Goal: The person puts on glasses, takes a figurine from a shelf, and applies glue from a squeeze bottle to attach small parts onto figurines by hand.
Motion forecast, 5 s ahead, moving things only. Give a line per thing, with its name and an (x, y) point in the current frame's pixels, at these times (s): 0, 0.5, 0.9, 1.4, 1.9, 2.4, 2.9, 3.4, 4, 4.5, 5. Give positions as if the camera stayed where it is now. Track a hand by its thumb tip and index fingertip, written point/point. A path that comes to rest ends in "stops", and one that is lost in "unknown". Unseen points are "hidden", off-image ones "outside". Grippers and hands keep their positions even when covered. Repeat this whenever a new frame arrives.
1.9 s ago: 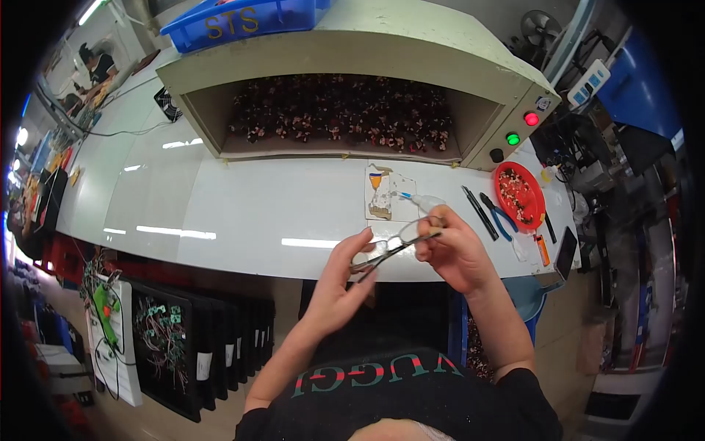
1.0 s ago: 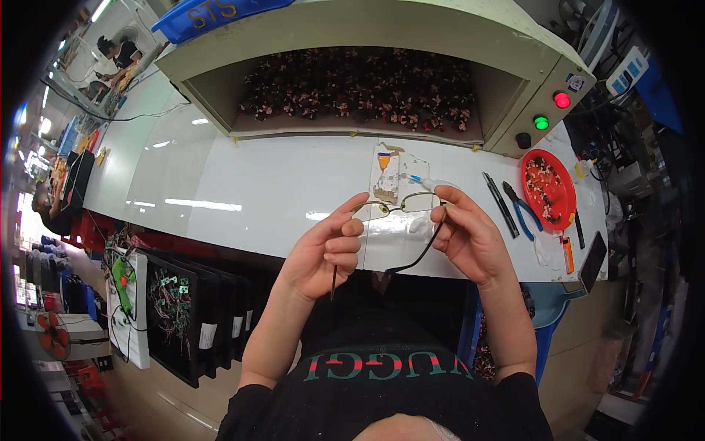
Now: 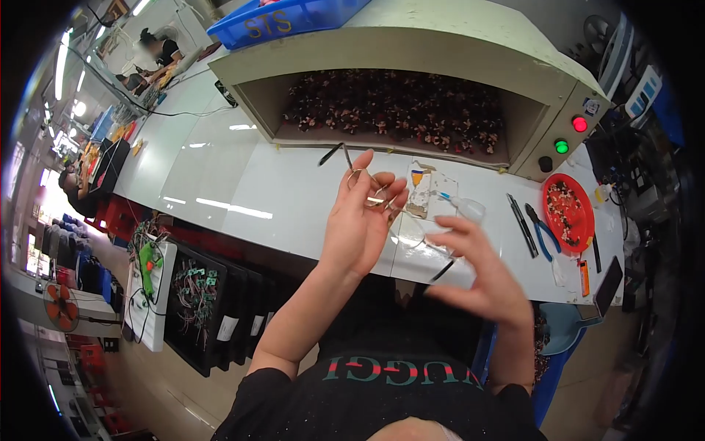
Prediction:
thin-framed eyeglasses: (392, 209) (460, 319) (457, 426) hidden hidden hidden hidden hidden hidden hidden hidden
small brown-haired figurine in red: hidden hidden hidden hidden hidden hidden (404, 214) (405, 243) (416, 247) stops
left hand: (363, 177)/(372, 157) (360, 306)/(399, 290) outside outside (420, 268)/(422, 202) (445, 123)/(447, 108) (406, 229)/(405, 209) (397, 243)/(406, 221) (404, 247)/(416, 231) (408, 252)/(416, 232) (404, 254)/(415, 232)
right hand: (438, 279)/(431, 239) (540, 371)/(522, 345) outside outside (494, 253)/(490, 249) (456, 255)/(459, 253) (445, 253)/(450, 243) (413, 262)/(423, 250) stops

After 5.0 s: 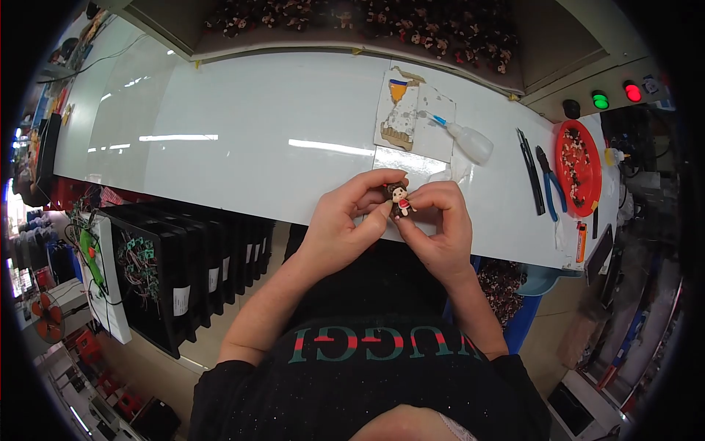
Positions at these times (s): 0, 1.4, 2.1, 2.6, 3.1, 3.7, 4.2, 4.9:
glue squeeze bottle with blue nozzle: (470, 142) (478, 220) (466, 218) (469, 217) (470, 218) (482, 215) (472, 216) (472, 216)
left hand: (381, 210)/(396, 176) (410, 235)/(403, 181) (410, 235)/(403, 181) (411, 231)/(406, 178) (415, 231)/(408, 181) stops
right hand: (398, 216)/(414, 203) (460, 243)/(474, 209) (445, 238)/(463, 208) (447, 239)/(466, 208) (447, 239)/(467, 208) (461, 236)/(479, 207) (452, 236)/(468, 206) (451, 237)/(468, 206)

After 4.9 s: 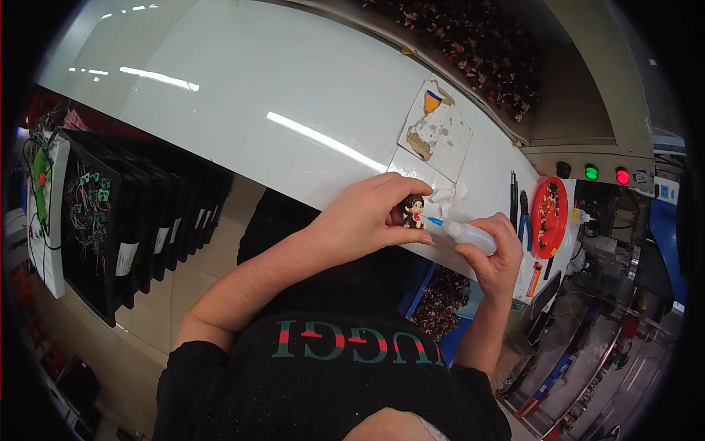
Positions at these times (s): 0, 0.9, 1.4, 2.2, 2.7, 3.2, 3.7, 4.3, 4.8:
glue squeeze bottle with blue nozzle: (470, 236) (485, 195) (473, 179) stops
crumpled white tissue: (520, 272) (520, 272) (520, 272) (493, 256) (431, 222) (431, 219) (469, 239) stops
left hand: (424, 243)/(427, 194) (427, 242)/(428, 200) (416, 242)/(418, 203) (422, 243)/(431, 204) (424, 246)/(429, 206) (420, 248)/(428, 208) (424, 247)/(431, 207) (425, 245)/(431, 206) (415, 246)/(418, 205)
right hand: (450, 250)/(471, 227) (484, 200)/(482, 186) (505, 225)/(508, 215) (499, 259)/(509, 247) (439, 247)/(437, 231) (441, 241)/(436, 226) (511, 244)/(514, 235) (556, 243)/(557, 237) (585, 291)/(585, 286)

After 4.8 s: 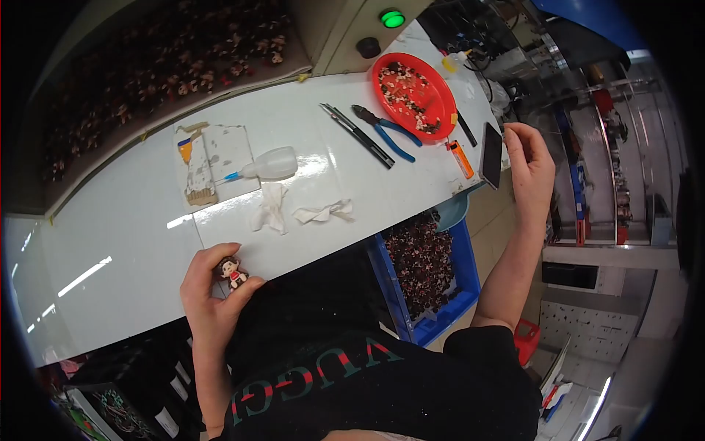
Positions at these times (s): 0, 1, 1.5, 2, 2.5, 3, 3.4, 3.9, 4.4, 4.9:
small brown-haired figurine in red: (232, 272) (230, 270) (230, 270) (203, 242) (241, 189) (233, 262) (245, 265) stops
glue squeeze bottle with blue nozzle: (272, 165) (272, 165) (279, 149) (317, 157) stops
orange lighter: (460, 160) (306, 153) (267, 155) (354, 135) (385, 150) (425, 150) (381, 126) (354, 127) stops
worn white cardboard piece: (216, 164) (216, 164) (216, 164) (216, 164) (257, 151) stops
left hand: (263, 281)/(234, 250) (258, 281)/(232, 247) (256, 281)/(230, 247) (228, 249)/(203, 218) (264, 199)/(246, 172) (261, 267)/(238, 237) (274, 269)/(245, 244) stops
right hand: (512, 134)/(509, 127) (309, 162)/(300, 142) (261, 166)/(249, 135) (320, 148)/(325, 115) (374, 156)/(374, 137) (408, 152)/(416, 134) (383, 129)/(379, 130) (361, 114)/(375, 126) stops

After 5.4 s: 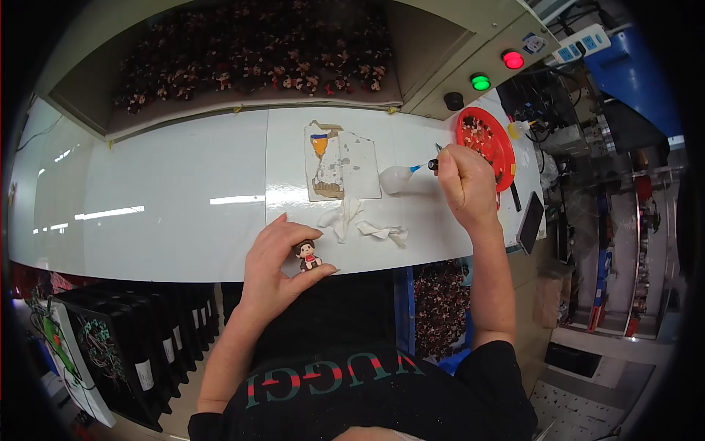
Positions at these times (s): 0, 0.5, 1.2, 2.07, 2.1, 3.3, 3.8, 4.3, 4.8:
small brown-haired figurine in red: (307, 256) (309, 256) (309, 256) (313, 255) (314, 254) (322, 244) (323, 247) stops
crumpled white tissue: (382, 232) (382, 232) (367, 230) (398, 218) stops
orange lighter: (436, 165) (518, 211) (499, 206) stops
left hand: (330, 268)/(312, 237) (336, 273)/(319, 240) (332, 271)/(316, 237) (337, 272)/(316, 230) (337, 272)/(316, 229) (307, 244)/(311, 221) (309, 246)/(311, 225) (305, 250)/(315, 230) (303, 247)/(311, 229)
right hand: (438, 156)/(445, 170) (516, 213)/(517, 209) (385, 245)/(383, 228) (323, 275)/(326, 252) (320, 274)/(323, 252) (318, 258)/(330, 242) stops

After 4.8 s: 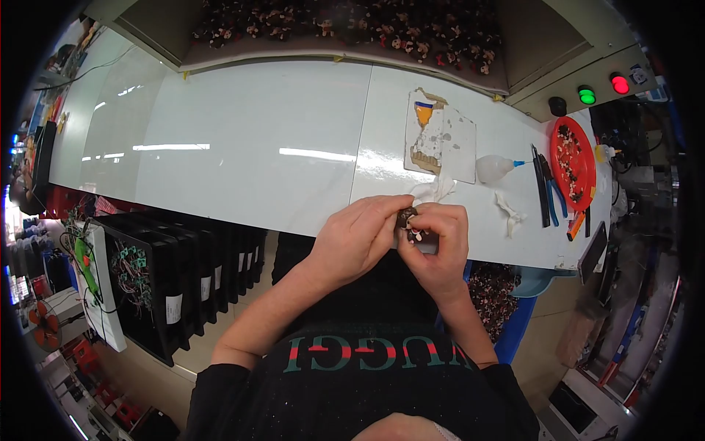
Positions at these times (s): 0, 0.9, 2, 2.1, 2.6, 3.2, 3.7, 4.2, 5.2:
small brown-haired figurine in red: (409, 224) (423, 215) (394, 209) (395, 210) (395, 210) (397, 211) (396, 209) stops
glue squeeze bottle with blue nozzle: (493, 168) (493, 168) (477, 240) (471, 243) (459, 245) (460, 247) (481, 244) (517, 175) (518, 176)
left hand: (390, 215)/(404, 198) (400, 208)/(420, 190) (382, 205)/(399, 184) (382, 206)/(399, 185) (385, 207)/(402, 186) (386, 206)/(403, 186) (383, 202)/(399, 182) (376, 197)/(394, 175) (380, 203)/(397, 177)
right hand: (404, 229)/(417, 217) (405, 223)/(431, 211) (459, 260)/(476, 232) (451, 261)/(470, 236) (442, 261)/(462, 242) (442, 260)/(465, 242) (466, 255)/(478, 238) (507, 178)/(517, 163) (508, 179)/(516, 167)

